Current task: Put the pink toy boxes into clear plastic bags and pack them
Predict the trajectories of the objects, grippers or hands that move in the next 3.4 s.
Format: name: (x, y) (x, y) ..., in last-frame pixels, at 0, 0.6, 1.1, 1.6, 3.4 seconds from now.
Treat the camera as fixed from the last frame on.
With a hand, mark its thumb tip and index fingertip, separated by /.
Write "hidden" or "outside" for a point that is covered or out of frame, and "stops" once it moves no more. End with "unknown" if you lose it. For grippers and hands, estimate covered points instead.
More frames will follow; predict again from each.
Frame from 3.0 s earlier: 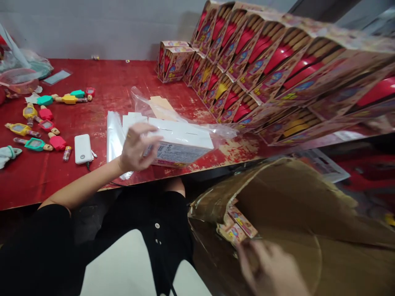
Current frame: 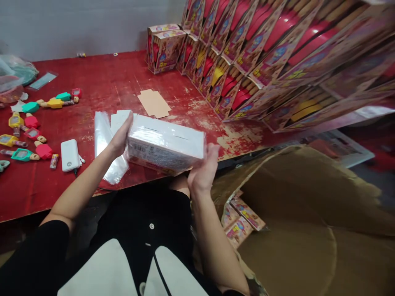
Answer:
pink toy box: (165, 146) (188, 158) outside hidden (274, 180)
clear plastic bag: (167, 141) (200, 152) outside hidden (277, 182)
left hand: (142, 116)/(148, 119) (162, 157)/(164, 138) unknown
right hand: (203, 149)/(199, 130) (211, 206)/(327, 171) outside unknown

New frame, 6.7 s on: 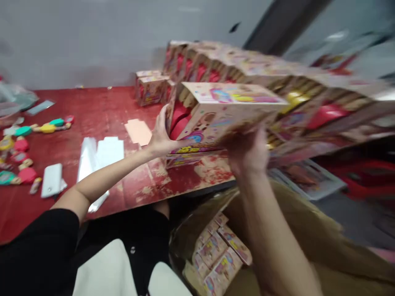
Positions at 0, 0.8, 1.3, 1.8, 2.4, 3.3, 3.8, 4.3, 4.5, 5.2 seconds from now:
pink toy box: (222, 115) (134, 177) stops
clear plastic bag: hidden (66, 151) (72, 111) (131, 161) (109, 197) (145, 140) (148, 120) (148, 110) (142, 147) (145, 172)
left hand: (196, 143)/(168, 100) (48, 130)/(62, 141) outside/(14, 86) (108, 135)/(112, 138) (153, 148)/(151, 132) (114, 120)/(109, 127) (105, 106)/(114, 99) (108, 101)/(111, 88) (117, 150)/(120, 150) (108, 206)/(111, 204)
right hand: (265, 121)/(245, 122) (170, 196)/(173, 182) (86, 111)/(101, 123) (160, 146)/(166, 143) (150, 169)/(142, 167) (181, 129)/(184, 130) (190, 123)/(185, 123) (190, 119)/(189, 104) (168, 151)/(166, 146) (171, 192)/(163, 181)

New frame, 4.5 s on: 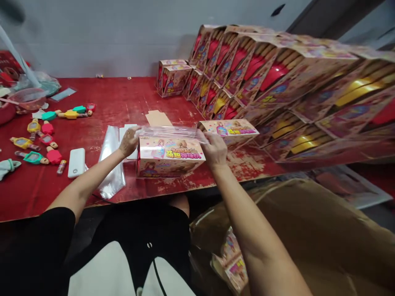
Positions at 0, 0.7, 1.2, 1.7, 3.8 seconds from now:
pink toy box: (169, 157) (169, 157) (169, 157) (169, 157) (185, 217)
clear plastic bag: (170, 134) (172, 160) (171, 158) (162, 152) (186, 199)
left hand: (143, 136)/(146, 135) (135, 190)/(138, 188) (142, 175)/(136, 177) (131, 148)/(123, 148) (133, 136)/(127, 139)
right hand: (200, 139)/(196, 134) (197, 184)/(188, 171) (197, 167)/(198, 171) (186, 157)/(189, 155) unknown

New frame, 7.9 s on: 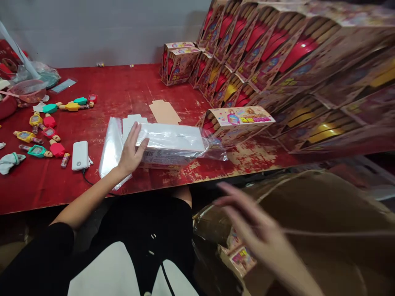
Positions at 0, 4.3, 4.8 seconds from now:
clear plastic bag: hidden (207, 89) (230, 177)
left hand: (149, 140)/(144, 122) (112, 89)/(100, 74) (178, 127)/(163, 90)
right hand: (232, 206)/(230, 182) (200, 102)/(192, 110) (294, 66)/(295, 70)

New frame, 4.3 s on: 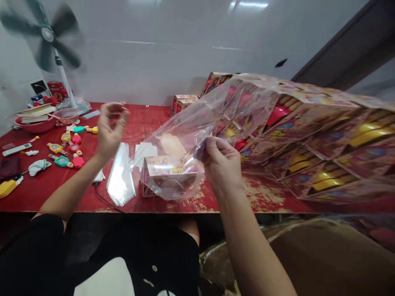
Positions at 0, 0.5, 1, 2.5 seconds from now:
clear plastic bag: (207, 132) (228, 199) (229, 146) (173, 160)
left hand: (147, 124)/(140, 114) (187, 153)/(178, 128) (220, 115)/(227, 110) (142, 171)/(144, 169)
right hand: (201, 138)/(198, 143) (260, 127)/(265, 129) (250, 144)/(244, 144) (209, 180)/(206, 178)

